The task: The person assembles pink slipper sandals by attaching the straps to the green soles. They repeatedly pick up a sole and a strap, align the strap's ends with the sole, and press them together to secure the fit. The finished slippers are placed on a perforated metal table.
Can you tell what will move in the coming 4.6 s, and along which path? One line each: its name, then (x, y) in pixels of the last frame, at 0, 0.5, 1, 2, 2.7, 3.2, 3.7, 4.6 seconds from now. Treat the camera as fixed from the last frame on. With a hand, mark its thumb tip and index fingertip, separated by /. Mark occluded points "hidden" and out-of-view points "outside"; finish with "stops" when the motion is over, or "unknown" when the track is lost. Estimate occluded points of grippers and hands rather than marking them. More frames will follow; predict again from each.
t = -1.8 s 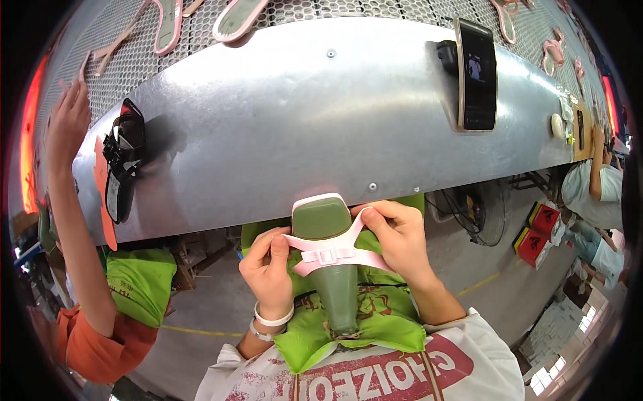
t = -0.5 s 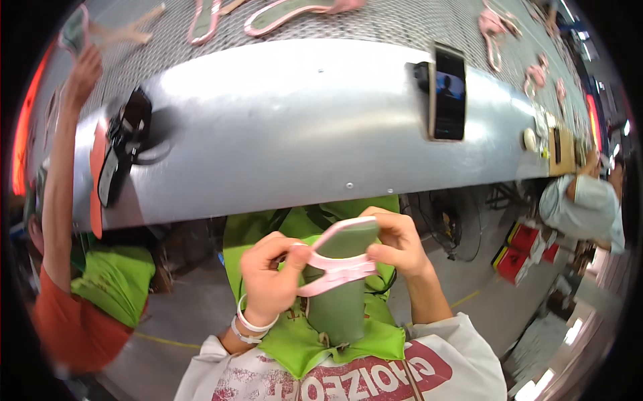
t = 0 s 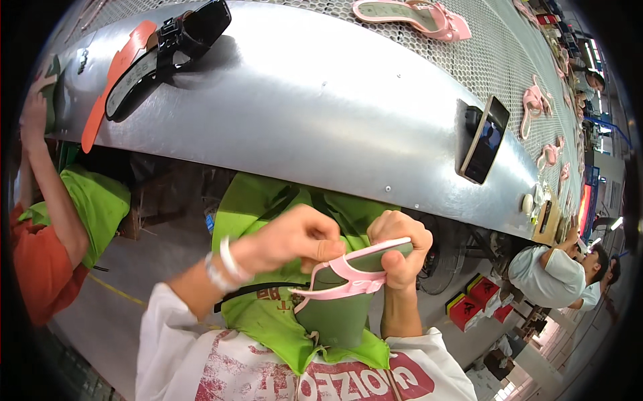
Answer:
green shoe last: (344, 303) (338, 297) (342, 296) (289, 270) (262, 307) (290, 283) (295, 259) (259, 115)
pink-edged sandal sole: (367, 251) (368, 243) (362, 256) (267, 226) (252, 264) (293, 252) (282, 211) (542, 89)
pink buckled strap: (352, 282) (364, 272) (374, 276) (263, 263) (218, 279) (264, 229) (245, 210) (545, 90)
left hand: (343, 251)/(328, 261) (330, 280)/(337, 245) (319, 283)/(313, 276) (294, 299)/(296, 247) (250, 273)/(277, 240) (303, 286)/(281, 224) (303, 278)/(309, 220) (243, 171)/(216, 116)
right hand: (378, 258)/(379, 248) (382, 262)/(357, 228) (400, 261)/(380, 243) (319, 268)/(336, 240) (298, 305)/(283, 263) (318, 291)/(324, 252) (307, 300)/(339, 244) (560, 90)/(553, 86)

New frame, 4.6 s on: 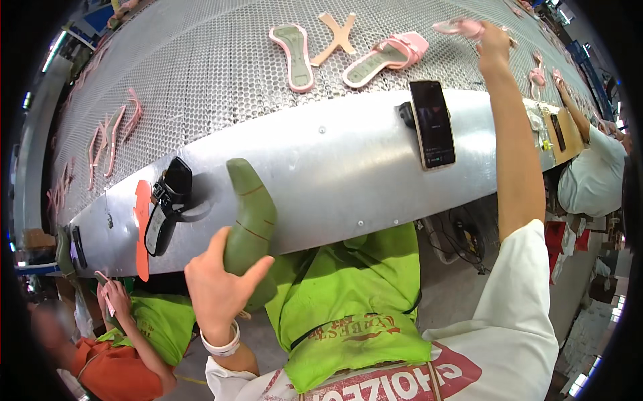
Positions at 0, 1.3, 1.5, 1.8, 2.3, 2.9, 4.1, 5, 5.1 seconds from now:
green shoe last: (253, 226) (214, 193) (214, 193) (220, 220) (295, 293) (287, 298) (258, 297) (262, 310) (261, 311)
pink buckled strap: (466, 27) (475, 49) stops
pink-edged sandal sole: (294, 56) (310, 262) (297, 249) (298, 235) (294, 236) (279, 248) (249, 252) (254, 256) (253, 258)
pink buckled strap: (338, 37) (163, 317) (204, 229) (184, 252) (246, 295) (254, 294) (281, 307) stops
left hand: (267, 261)/(231, 234) (170, 312)/(160, 300) (209, 239)/(197, 224) (217, 255)/(202, 235) (266, 300)/(257, 293) (268, 287)/(265, 274) (240, 310)/(233, 301) (233, 282)/(242, 281) (231, 281)/(241, 282)
right hand: (476, 14)/(470, 16) (301, 295)/(283, 254) (292, 267)/(286, 237) (301, 254)/(295, 219) (301, 299)/(286, 283) (293, 296)/(279, 294) (273, 299)/(281, 296) (284, 265)/(283, 264) (282, 266)/(280, 265)

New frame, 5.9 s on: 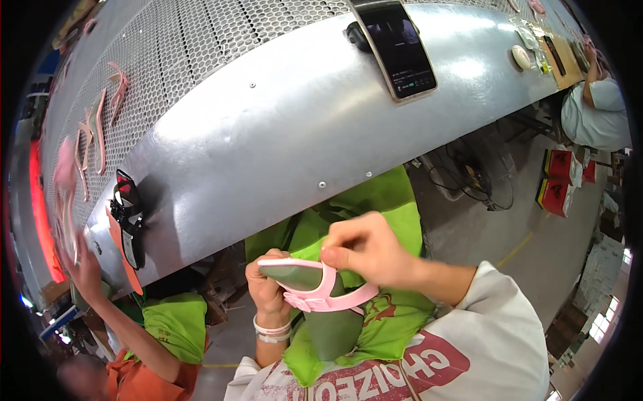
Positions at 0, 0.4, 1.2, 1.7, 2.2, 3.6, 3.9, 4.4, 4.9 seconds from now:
green shoe last: (323, 311) (333, 306) (345, 313) (336, 309) (355, 296) (298, 298) (302, 311) (313, 318) (306, 312)
pink-edged sandal sole: (296, 263) (319, 258) (343, 251) (341, 246) (352, 242) (274, 269) (278, 275) (303, 281) (308, 276)
pink buckled strap: (316, 299) (331, 296) (361, 281) (356, 272) (377, 257) (282, 296) (274, 303) (284, 293) (285, 276)
left hand: (284, 267)/(288, 269) (301, 251)/(307, 258) (319, 262)/(323, 268) (333, 288)/(329, 260) (336, 293)/(337, 288) (309, 316)/(309, 276) (293, 331)/(310, 277) (307, 322)/(310, 260) (330, 305)/(279, 257)
right hand: (322, 258)/(324, 261) (345, 280)/(346, 260) (340, 262)/(363, 242) (340, 245)/(316, 223) (371, 239)/(349, 228) (331, 301)/(342, 292) (322, 289)/(332, 286) (320, 315)/(309, 272) (339, 301)/(324, 269)

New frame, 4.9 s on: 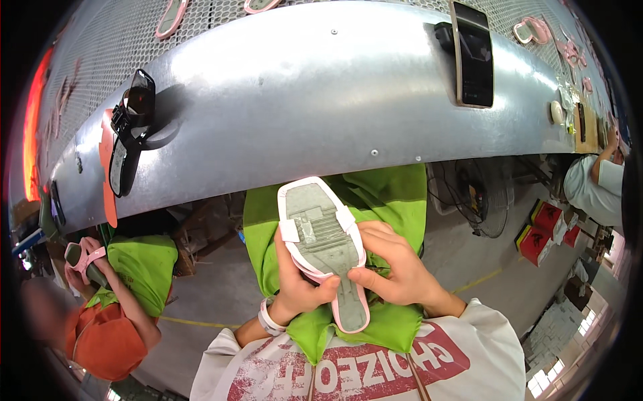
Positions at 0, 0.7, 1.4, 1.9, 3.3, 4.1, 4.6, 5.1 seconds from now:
green shoe last: (315, 284) (306, 253) (239, 156) (206, 87) (179, 101) (285, 250) (247, 229) (247, 229)
pink-edged sandal sole: (323, 246) (290, 195) outside outside stops
pink buckled strap: (293, 241) (254, 217) hidden outside stops
pink-edged sandal sole: (172, 16) (172, 16) (172, 16) (172, 16) (307, 177) (274, 187) (263, 180) (263, 180)
pink buckled strap: hidden outside outside outside (139, 142) (226, 240) (206, 267) (285, 257)
left hand: (339, 281)/(290, 218) (331, 263)/(306, 197) (252, 214)/(211, 172) (207, 137)/(176, 111) (165, 161)/(148, 142) (262, 238)/(250, 235) (175, 294)/(182, 238) (242, 245)/(243, 246)
right hand: (352, 278)/(343, 241) (335, 281)/(357, 232) outside outside (308, 154)/(286, 152) (292, 255)/(272, 243) (261, 291)/(255, 244) (320, 228)/(315, 225)

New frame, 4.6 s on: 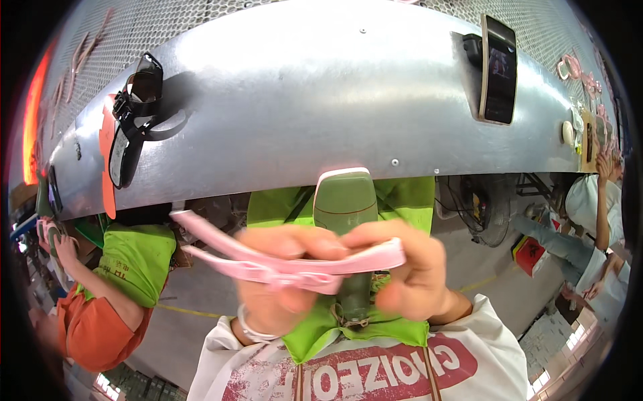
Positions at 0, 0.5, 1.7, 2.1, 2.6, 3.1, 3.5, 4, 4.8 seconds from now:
green shoe last: (348, 226) (348, 226) (355, 291) (352, 296) (373, 278) (370, 296) (365, 309) (376, 288) (371, 295)
pink-edged sandal sole: (343, 171) (343, 171) (332, 224) (346, 253) (384, 213) (383, 239) (376, 255) (373, 238) (378, 246)
pink buckled strap: (291, 269) (352, 255) (334, 272) (346, 294) (382, 257) (376, 279) (371, 289) (386, 263) (389, 272)
left hand: (270, 309)/(270, 234) (303, 241)/(300, 241) (295, 224)/(302, 227) (329, 237)/(328, 237) (348, 232)/(342, 235) (345, 259)/(341, 261) (356, 261)/(350, 269) (347, 291)/(351, 260) (356, 279)/(355, 258)
right hand: (367, 293)/(354, 242) (394, 226)/(387, 223) (373, 230)/(368, 229) (363, 265)/(360, 259) (412, 237)/(398, 213) (390, 242)/(401, 223) (379, 261)/(392, 237) (409, 240)/(379, 206) (404, 258)/(389, 230)

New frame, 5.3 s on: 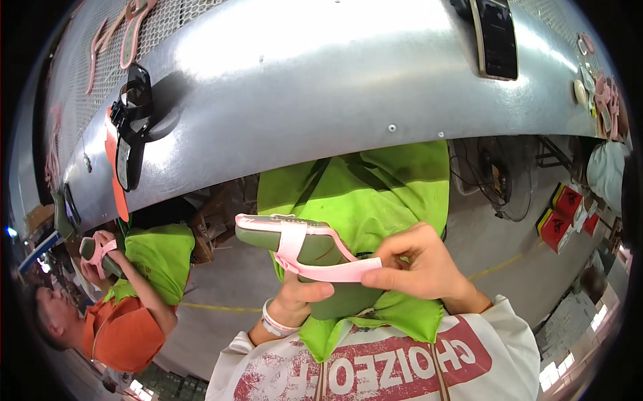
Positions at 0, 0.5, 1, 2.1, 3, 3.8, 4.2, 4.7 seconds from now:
green shoe last: (320, 261) (324, 301) (364, 267) (316, 158) (213, 92) (213, 92) (187, 84) (303, 221)
pink-edged sandal sole: (296, 224) (306, 252) (362, 227) outside outside stops
pink buckled strap: (293, 261) (277, 282) (320, 215) hidden outside stops
pink-edged sandal sole: (94, 56) (94, 56) (94, 56) (94, 56) (94, 56) outside (327, 110) (312, 141)
pink buckled strap: (114, 28) (114, 28) (114, 28) (114, 28) (126, 8) (81, 79) (132, 127) (211, 214)
left hand: (328, 292)/(337, 239) (315, 284)/(341, 217) (368, 262)/(322, 194) (320, 216)/(274, 170) (142, 24)/(134, 18) (131, 70)/(144, 49) (187, 154)/(171, 145) (259, 227)/(252, 221)
right hand: (366, 280)/(375, 276) (333, 285)/(318, 247) (381, 264)/(375, 225) unknown

